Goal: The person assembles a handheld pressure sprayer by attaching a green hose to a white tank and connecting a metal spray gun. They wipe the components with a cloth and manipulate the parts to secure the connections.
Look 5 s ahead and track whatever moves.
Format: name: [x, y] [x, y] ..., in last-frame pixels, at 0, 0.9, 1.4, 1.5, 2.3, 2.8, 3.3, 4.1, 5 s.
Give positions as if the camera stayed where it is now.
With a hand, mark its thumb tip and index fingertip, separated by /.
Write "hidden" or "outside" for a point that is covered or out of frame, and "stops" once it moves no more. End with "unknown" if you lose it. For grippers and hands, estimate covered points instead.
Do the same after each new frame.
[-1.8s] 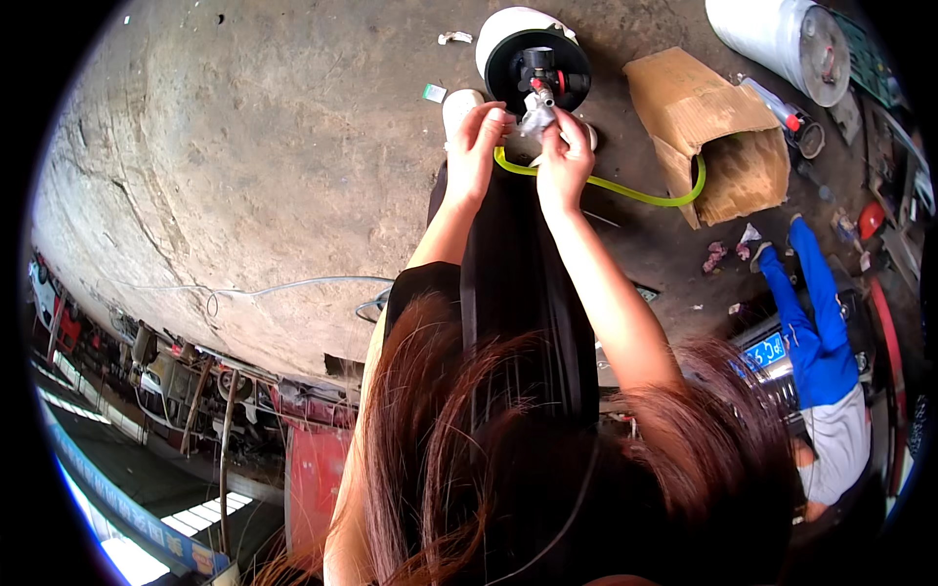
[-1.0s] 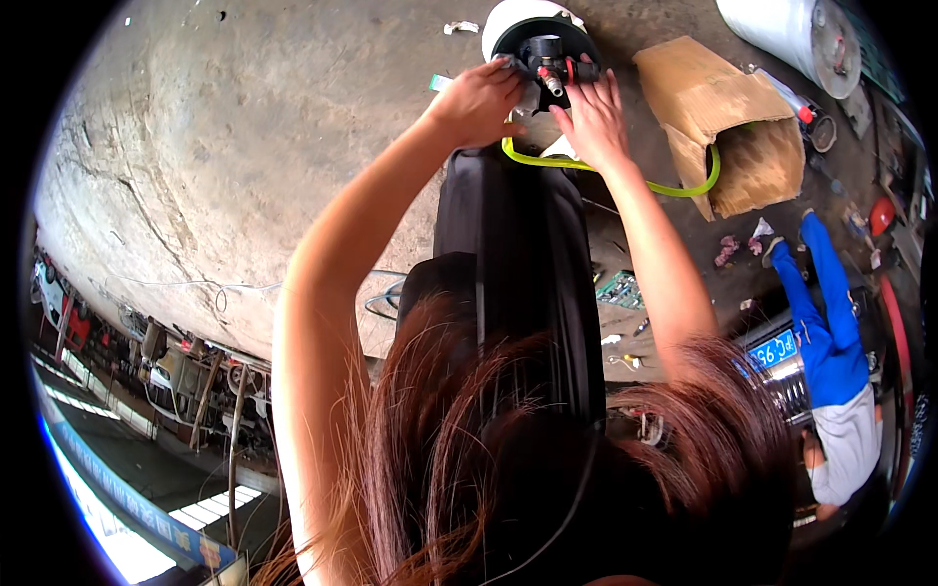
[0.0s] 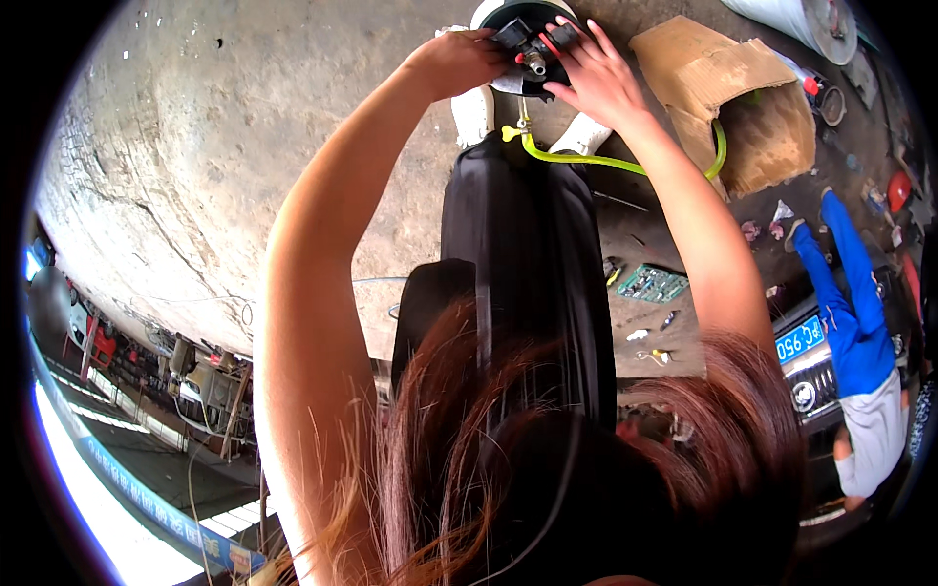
white pressure sprayer tank with black top: [528, 40] [532, 37] [524, 34] [526, 34] [527, 36] [526, 33] [523, 34] [507, 34] [520, 35]
crumpled white wiping cloth: [506, 73] [502, 37] [478, 62] [472, 79] [497, 18] [476, 66] [546, 76] [530, 49] [547, 62]
left hand: [484, 70]/[501, 65] [465, 45]/[489, 33] [512, 105]/[512, 62] [523, 110]/[524, 68] [463, 57]/[484, 36] [518, 111]/[513, 69] [552, 109]/[556, 63] [467, 66]/[468, 62] [482, 69]/[470, 57]
right hand: [554, 78]/[551, 41] [566, 63]/[578, 69] [563, 60]/[578, 69] [563, 60]/[578, 69] [561, 60]/[575, 69] [560, 62]/[571, 74] [559, 73]/[574, 78] [539, 36]/[525, 17] [566, 7]/[516, 15]

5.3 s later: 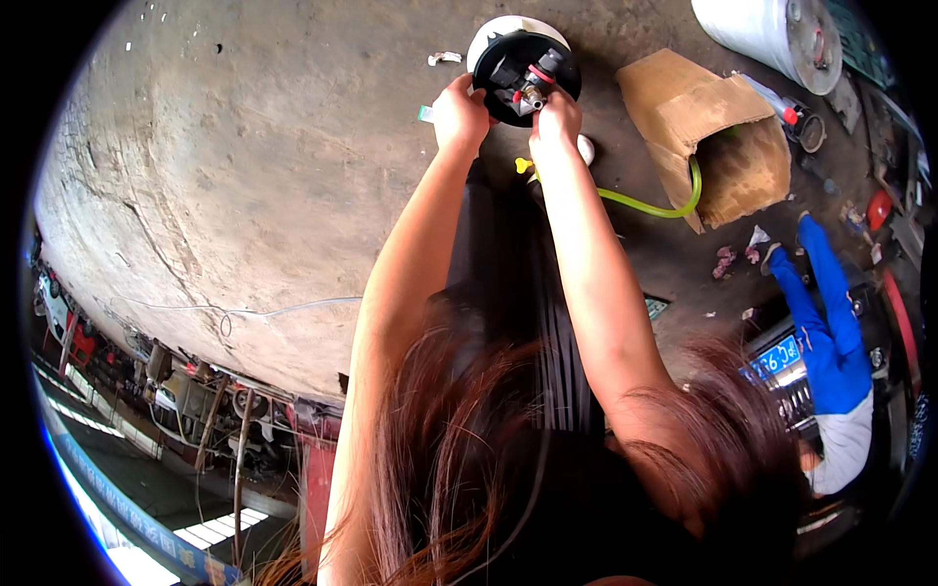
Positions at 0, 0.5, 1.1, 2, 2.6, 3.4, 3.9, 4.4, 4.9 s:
crumpled white wiping cloth: [542, 100] [556, 85] [559, 93] [540, 109] [517, 112] [551, 50] [570, 74] [541, 121] [546, 145]
left hand: [482, 93]/[478, 81] [484, 90]/[479, 84] [481, 91]/[480, 106] [479, 91]/[480, 104] [483, 87]/[476, 96] [491, 87]/[487, 97] [503, 110]/[485, 101] [504, 103]/[497, 107] [523, 144]/[531, 144]
right hand: [556, 80]/[544, 74] [565, 53]/[571, 46] [558, 56]/[583, 58] [532, 132]/[543, 102] [518, 146]/[521, 112] [572, 105]/[570, 61] [565, 117]/[573, 84] [549, 124]/[548, 112] [558, 136]/[556, 136]

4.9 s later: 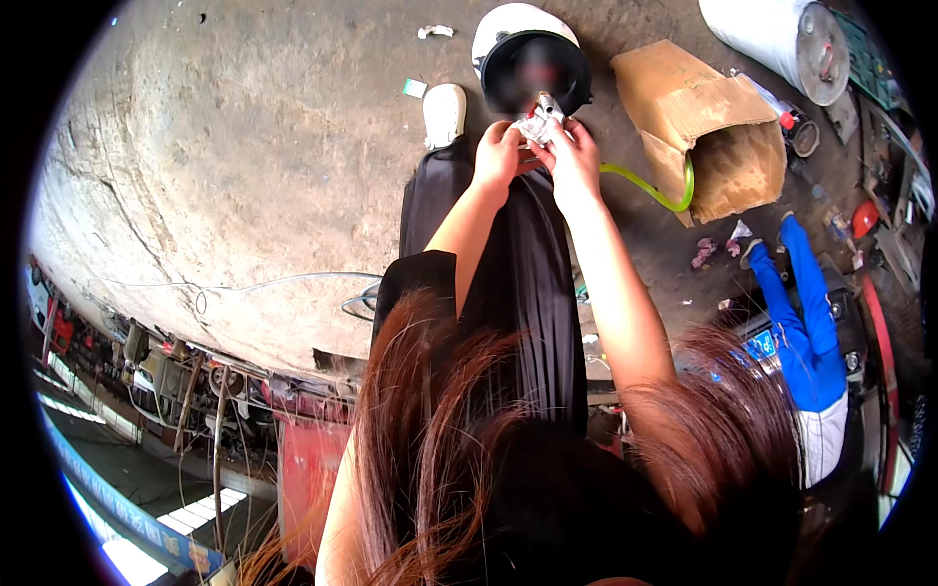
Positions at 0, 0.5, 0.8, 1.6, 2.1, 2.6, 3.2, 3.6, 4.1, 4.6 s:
crumpled white wiping cloth: [538, 127] [463, 71] [505, 67] [499, 62] [502, 62] [500, 67] [509, 64] [513, 99] [503, 56] [507, 73]
left hand: [514, 124]/[523, 125] [469, 85]/[457, 81] [482, 77]/[511, 55] [470, 60]/[492, 61] [443, 62]/[487, 57] [440, 109]/[482, 79] [463, 111]/[469, 102] [520, 166]/[505, 153] [470, 118]/[475, 105] [512, 154]/[493, 144]
right hand: [553, 119]/[549, 119] [550, 129]/[558, 121] [548, 125]/[564, 104] [556, 92]/[577, 102] [558, 93]/[580, 101] [560, 93]/[582, 102] [563, 89]/[586, 101] [557, 94]/[576, 108] stops

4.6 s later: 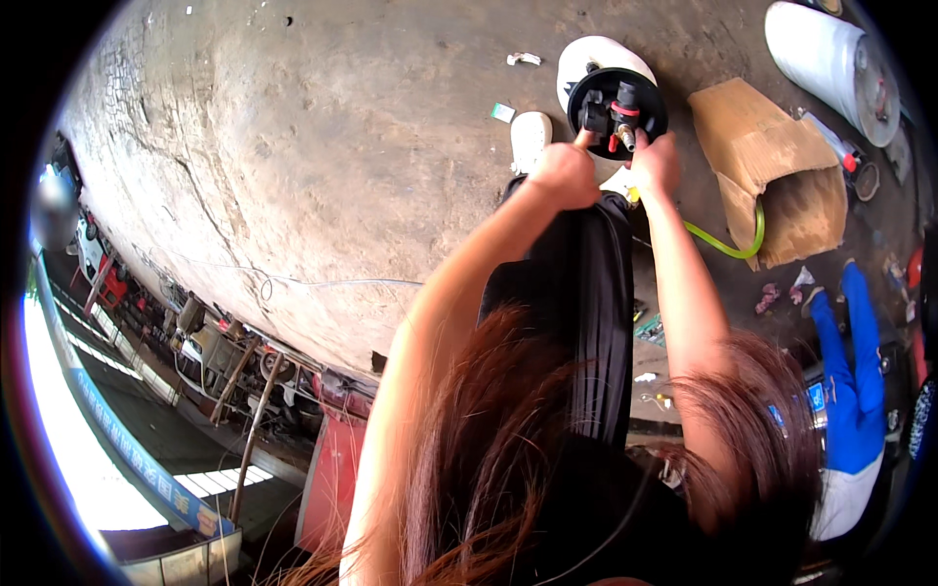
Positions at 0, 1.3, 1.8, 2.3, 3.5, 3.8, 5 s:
crumpled white wiping cloth: [594, 107] [609, 154] [604, 63] [566, 79] [622, 182] [643, 108] [657, 108]
left hand: [596, 187]/[578, 175] [602, 168]/[598, 165] [593, 69]/[591, 54] [572, 93]/[549, 89] [614, 188]/[619, 188] [579, 132]/[577, 139] [583, 112]/[573, 103]
right hand: [641, 130]/[657, 144] [636, 129]/[653, 145] [632, 130]/[646, 145] [632, 130]/[646, 144] [626, 188]/[629, 174] [645, 134]/[650, 125] [638, 160]/[651, 114]

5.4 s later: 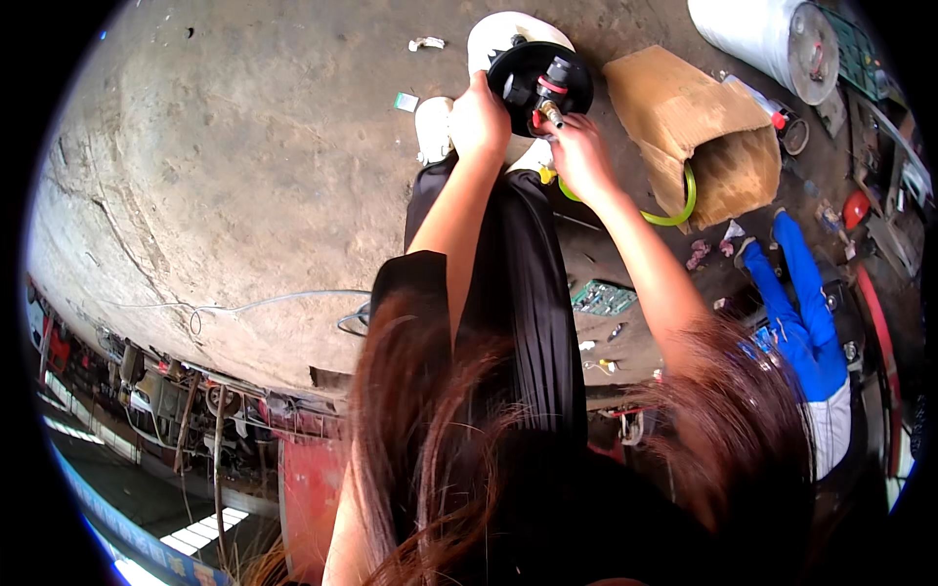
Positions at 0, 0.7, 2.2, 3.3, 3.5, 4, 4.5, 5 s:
crumpled white wiping cloth: [554, 125] [535, 67] [533, 73] [538, 67] [551, 53] [572, 67] [570, 63] [562, 91]
right hand: [557, 137]/[548, 124] [588, 43]/[533, 53] [542, 89]/[542, 88] [552, 64]/[550, 61] [568, 42]/[563, 52] [590, 70]/[578, 66] [580, 66]/[581, 59] [550, 88]/[563, 92]

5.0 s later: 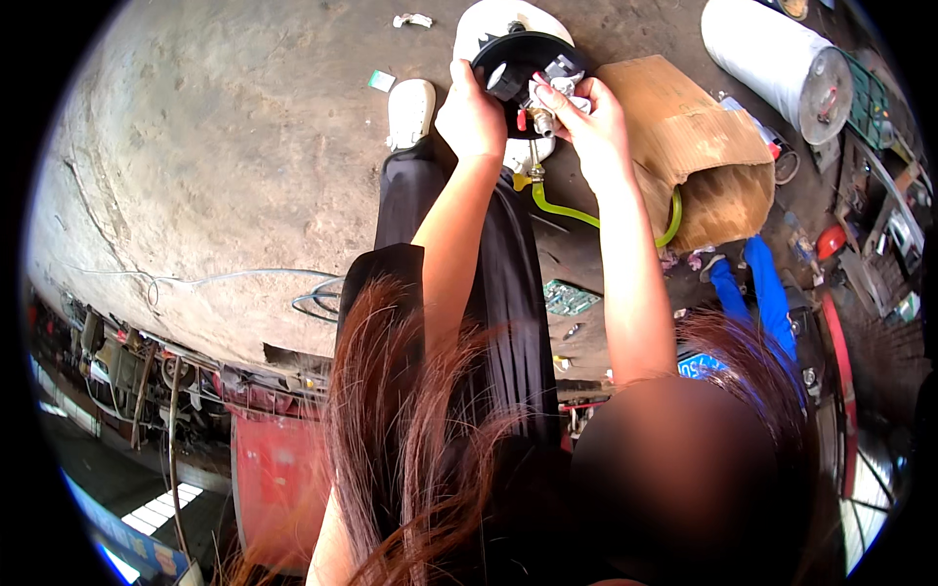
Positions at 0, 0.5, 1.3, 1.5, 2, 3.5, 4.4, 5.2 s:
crumpled white wiping cloth: [558, 97] [579, 110] [501, 69] [516, 66] [497, 90] [498, 80] [503, 101] [528, 107]
left hand: [480, 74]/[469, 76] [481, 75]/[470, 77] [496, 87]/[477, 67] [490, 83]/[475, 72] [497, 83]/[484, 64] [510, 71]/[508, 63] [471, 110]/[495, 104] [514, 105]/[516, 104]
right hand: [546, 92]/[558, 98] [565, 98]/[582, 107] [501, 78]/[488, 60] [519, 84]/[508, 73] [517, 84]/[512, 81] [544, 29]/[555, 12] [544, 45]/[537, 33] [545, 44]/[543, 33]

